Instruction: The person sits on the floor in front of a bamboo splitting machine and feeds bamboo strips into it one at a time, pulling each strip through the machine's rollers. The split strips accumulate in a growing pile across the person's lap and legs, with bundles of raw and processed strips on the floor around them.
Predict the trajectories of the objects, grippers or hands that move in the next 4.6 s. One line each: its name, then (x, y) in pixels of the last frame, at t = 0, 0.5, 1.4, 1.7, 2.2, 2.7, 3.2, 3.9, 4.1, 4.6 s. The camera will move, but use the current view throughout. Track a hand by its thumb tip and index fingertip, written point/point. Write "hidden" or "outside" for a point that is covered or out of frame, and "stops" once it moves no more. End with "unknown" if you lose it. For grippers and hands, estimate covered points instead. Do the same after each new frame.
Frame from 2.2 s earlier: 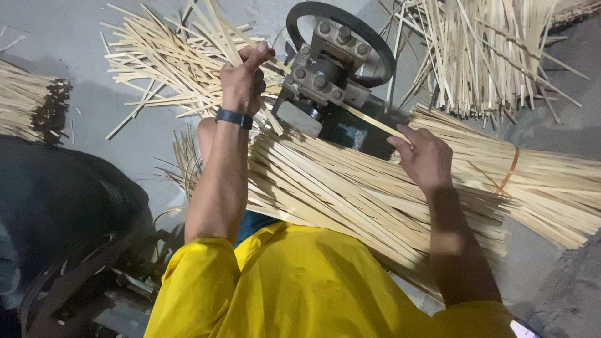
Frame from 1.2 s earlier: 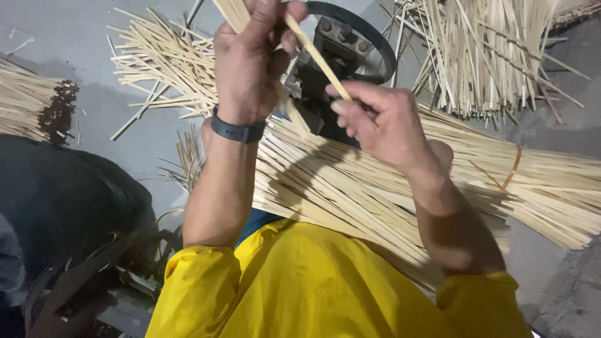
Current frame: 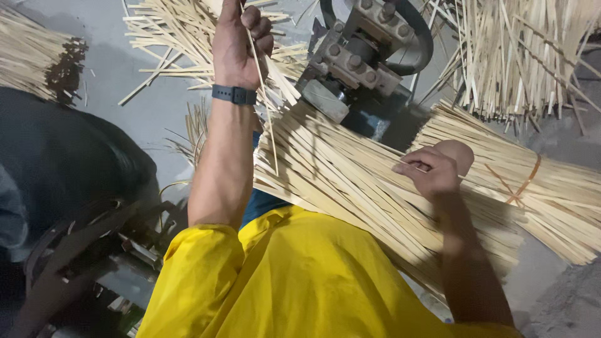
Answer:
bunch of split bamboo strips: (246, 42) (235, 43) (224, 27) (221, 29) (229, 43) (257, 40) outside (213, 22) (204, 31) (238, 45)
thin bamboo strip: hidden (413, 122) (280, 23) hidden hidden hidden hidden hidden hidden hidden
thin bamboo strip: hidden hidden hidden hidden (470, 167) (377, 101) outside hidden hidden hidden
thin bamboo strip: hidden hidden hidden hidden hidden hidden hidden (452, 132) (458, 156) (409, 124)
left hand: outside (244, 2)/(247, 32) outside outside (229, 2)/(249, 17) (283, 10)/(287, 18) outside outside outside (256, 10)/(256, 21)
right hand: (395, 169)/(400, 164) (441, 144)/(447, 146) (398, 162)/(399, 155) (402, 161)/(404, 159) (482, 171)/(478, 173) (419, 137)/(421, 131) (413, 108)/(414, 96) (482, 159)/(480, 162) (480, 173)/(486, 175) (444, 152)/(448, 150)

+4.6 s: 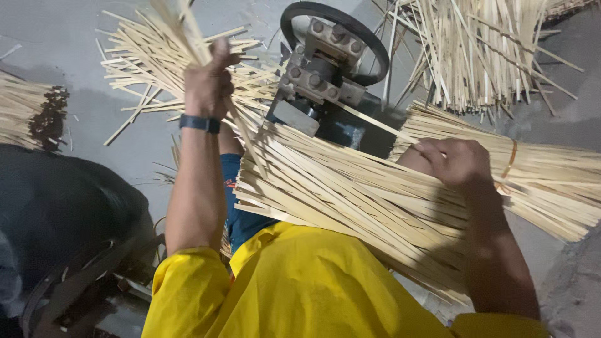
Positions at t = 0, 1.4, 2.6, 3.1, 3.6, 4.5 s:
bunch of split bamboo strips: (211, 75) (215, 70) (230, 75) (181, 42) (296, 54) (232, 72)
thin bamboo strip: hidden hidden (364, 116) (239, 39) (347, 68) hidden
left hand: (223, 42)/(226, 51) (213, 32)/(227, 58) (248, 46)/(244, 54) outside/(188, 7) (323, 34)/(326, 42) (252, 46)/(249, 49)
right hand: (422, 150)/(426, 147) (376, 122)/(380, 120) (365, 128)/(369, 112) (378, 135)/(385, 122) (346, 58)/(344, 34) (422, 145)/(419, 148)

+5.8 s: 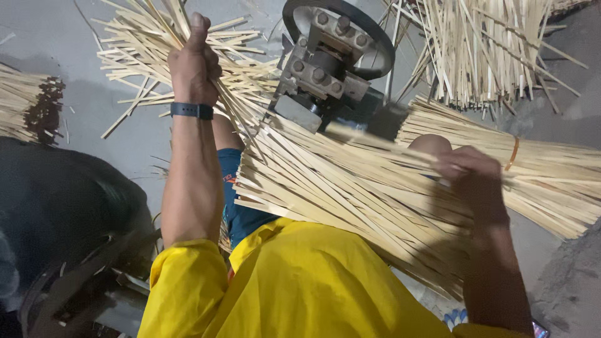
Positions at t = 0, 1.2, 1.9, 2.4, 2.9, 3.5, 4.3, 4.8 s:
bunch of split bamboo strips: (195, 58) (148, 4) (170, 45) (204, 64) (216, 61) (197, 62) (212, 64) (201, 62)
thin bamboo strip: (418, 155) (245, 20) hidden hidden hidden hidden hidden hidden
thin bamboo strip: hidden hidden (439, 121) (403, 129) hidden hidden hidden hidden
left hand: (199, 20)/(211, 30) outside outside/(179, 3) (206, 33)/(220, 40) (213, 34)/(230, 36) (194, 24)/(207, 31) (212, 32)/(230, 41) (200, 28)/(216, 32)
right hand: (435, 161)/(437, 161) (383, 111)/(383, 98) (489, 154)/(492, 157) (436, 152)/(446, 148) (387, 151)/(389, 148) (445, 150)/(450, 149) (384, 152)/(383, 148) (440, 152)/(445, 150)

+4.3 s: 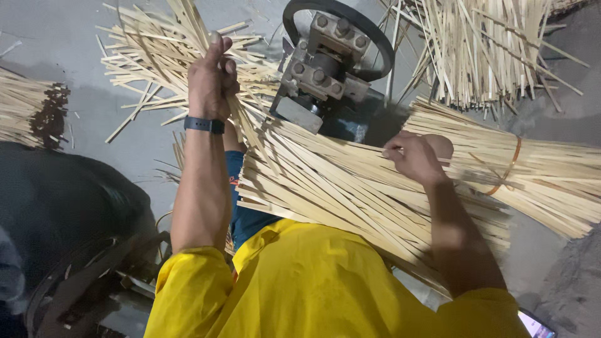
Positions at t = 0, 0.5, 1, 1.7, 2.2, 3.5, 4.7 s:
bunch of split bamboo strips: (214, 68) (203, 66) (226, 72) (230, 52) (170, 54) (174, 53) (207, 53)
thin bamboo strip: hidden (424, 140) (369, 104) hidden hidden hidden hidden
thin bamboo strip: hidden hidden hidden (461, 154) (361, 110) hidden hidden
left hand: (213, 37)/(231, 45) (202, 33)/(217, 37) (241, 44)/(238, 56) (230, 11)/(247, 17) (172, 12)/(182, 27) (144, 17)/(170, 36) (212, 10)/(219, 23)
right hand: (385, 152)/(385, 149) (441, 152)/(446, 149) (355, 162)/(359, 149) (459, 152)/(456, 156) (382, 122)/(384, 115) (375, 176)/(377, 172) (387, 125)/(391, 124)

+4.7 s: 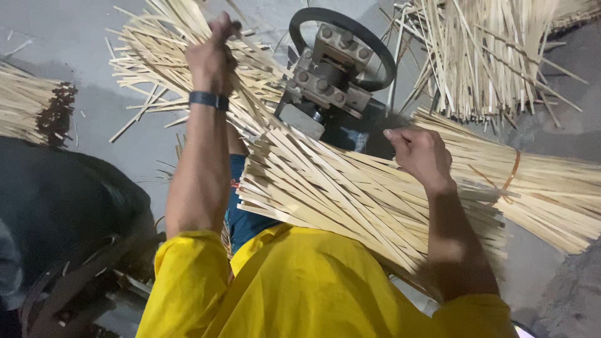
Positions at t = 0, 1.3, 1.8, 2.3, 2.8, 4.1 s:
bunch of split bamboo strips: (214, 58) (201, 68) (247, 66) (196, 57) (213, 68) (197, 62)
thin bamboo strip: hidden (433, 157) (358, 114) hidden hidden hidden
left hand: (221, 18)/(227, 29) (198, 32)/(212, 42) (264, 39)/(270, 49) (182, 13)/(202, 19) (227, 35)/(227, 55) (195, 25)/(204, 51)
right hand: (388, 134)/(392, 134) (464, 171)/(469, 175) (392, 145)/(395, 142) (408, 171)/(409, 170) (409, 140)/(408, 140) (462, 161)/(461, 163)

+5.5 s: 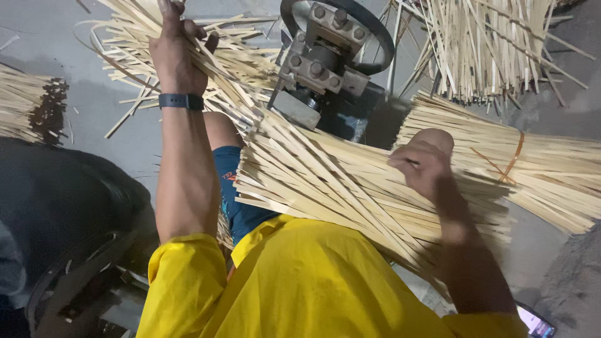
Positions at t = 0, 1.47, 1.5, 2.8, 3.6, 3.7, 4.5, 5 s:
bunch of split bamboo strips: (186, 45) (215, 50) (211, 50) (227, 52) (195, 52) (197, 53) (174, 28) (268, 48)
thin bamboo strip: hidden hidden hidden hidden (437, 153) (438, 148) (234, 26) (325, 79)
left hand: (161, 2)/(185, 10) (207, 14)/(227, 16) (205, 14)/(223, 13) (232, 15)/(243, 24) (193, 13)/(207, 27) (206, 17)/(210, 37) outside (289, 31)/(293, 30)
right hand: (393, 163)/(395, 159) (394, 158)/(395, 147) (397, 158)/(397, 145) (381, 154)/(385, 144) (449, 156)/(449, 160) (449, 150)/(453, 150) (389, 120)/(393, 115) (325, 65)/(328, 25)

